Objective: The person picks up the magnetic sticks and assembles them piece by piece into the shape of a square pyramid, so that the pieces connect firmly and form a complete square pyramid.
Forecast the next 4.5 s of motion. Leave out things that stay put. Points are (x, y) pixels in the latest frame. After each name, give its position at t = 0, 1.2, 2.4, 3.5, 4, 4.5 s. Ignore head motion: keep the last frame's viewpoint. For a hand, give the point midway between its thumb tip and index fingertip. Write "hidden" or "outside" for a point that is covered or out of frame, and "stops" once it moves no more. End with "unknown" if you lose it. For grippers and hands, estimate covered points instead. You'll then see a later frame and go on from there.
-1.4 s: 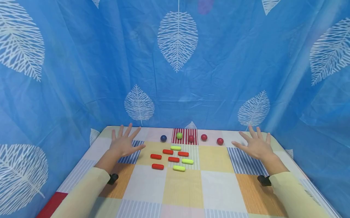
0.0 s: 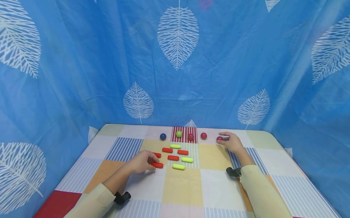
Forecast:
red magnetic stick: (157, 165) (160, 165) (188, 174) (195, 178) (199, 173) (199, 172)
red magnetic ball: (219, 140) (221, 143) (208, 173) (206, 178) (209, 174) (210, 173)
left hand: (159, 167) (162, 167) (190, 177) (194, 165) (191, 141) (192, 137)
right hand: (220, 138) (221, 142) (207, 174) (206, 180) (210, 175) (210, 175)

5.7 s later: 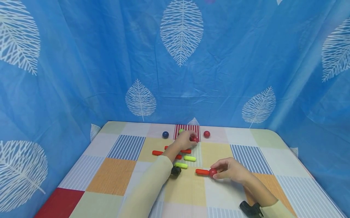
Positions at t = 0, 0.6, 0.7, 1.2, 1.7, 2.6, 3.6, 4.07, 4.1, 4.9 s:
red magnetic stick: (202, 172) (204, 173) (204, 173) (204, 174) (204, 177) (202, 176) (211, 174) stops
red magnetic ball: (213, 173) (214, 174) (214, 174) (215, 175) (215, 177) hidden (218, 185) (214, 188) stops
red magnetic ball: (194, 139) (194, 151) (194, 154) (193, 168) (191, 175) (192, 174) (206, 164) (210, 166) stops
yellow-green magnetic stick: (182, 165) (182, 165) (182, 165) (182, 165) (182, 165) (182, 165) (183, 166) (186, 169) (186, 169) (192, 169)
left hand: (199, 141) (198, 153) (197, 156) (196, 171) (195, 179) (187, 171) (185, 169) (188, 172) (188, 173) (195, 172)
right hand: (213, 174) (215, 175) (215, 176) (215, 177) (216, 179) (204, 177) (209, 172) (211, 176) stops

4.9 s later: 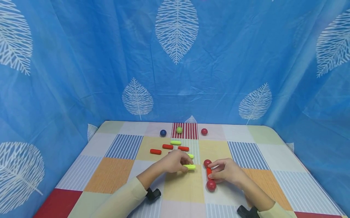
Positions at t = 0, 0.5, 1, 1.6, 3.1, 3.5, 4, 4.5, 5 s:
red magnetic ball: (204, 131) (204, 131) (204, 131) (204, 131) (204, 132) (207, 135) (207, 138) (203, 138) (197, 148)
yellow-green magnetic stick: (190, 167) (195, 164) stops
left hand: (192, 169) (198, 166) (200, 165) (202, 159) (207, 131) (209, 136) (210, 139) (206, 138) (201, 149)

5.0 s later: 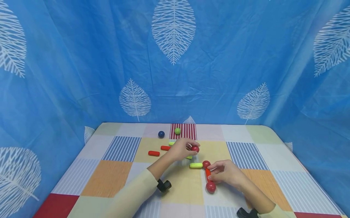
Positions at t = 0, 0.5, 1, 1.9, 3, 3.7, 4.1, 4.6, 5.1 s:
red magnetic stick: (208, 174) (208, 174) (208, 174) (208, 175) (207, 174) (197, 182) (193, 186) stops
red magnetic ball: (211, 187) (211, 187) (211, 187) (210, 187) (205, 189) (186, 185) (181, 185) stops
red magnetic ball: (206, 165) (206, 165) (206, 164) (206, 165) (207, 167) (208, 179) (205, 186) stops
red magnetic ball: (195, 149) (187, 160) (185, 165) (186, 165) (186, 163) (198, 160) (200, 165) stops
yellow-green magnetic stick: (196, 165) (196, 165) (196, 165) (196, 165) (197, 165) (202, 169) (202, 174) stops
left hand: (200, 150) (192, 163) (189, 168) (190, 166) (209, 193) (188, 188) (186, 189) (186, 184) (195, 160)
right hand: (210, 175) (210, 175) (210, 176) (211, 170) (207, 167) (208, 181) (206, 189) (205, 184) (200, 165)

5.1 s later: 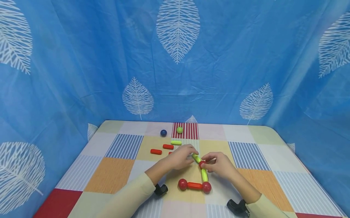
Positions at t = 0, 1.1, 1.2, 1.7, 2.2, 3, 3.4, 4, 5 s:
yellow-green magnetic stick: (196, 158) (189, 162) (188, 161) (189, 162) (191, 163) stops
left hand: (197, 160) (192, 166) (191, 165) (191, 165) (192, 165) (194, 166) (191, 155) (182, 130) (183, 131)

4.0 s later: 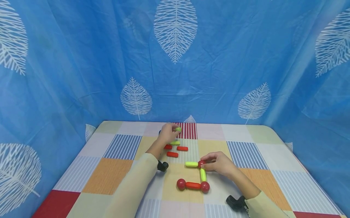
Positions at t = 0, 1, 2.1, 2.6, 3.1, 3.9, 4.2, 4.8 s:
green magnetic ball: (178, 130) (178, 131) (182, 136) (181, 146) (180, 155) (179, 163) stops
left hand: (181, 130) (182, 131) (185, 137) (184, 146) (184, 156) (182, 164) stops

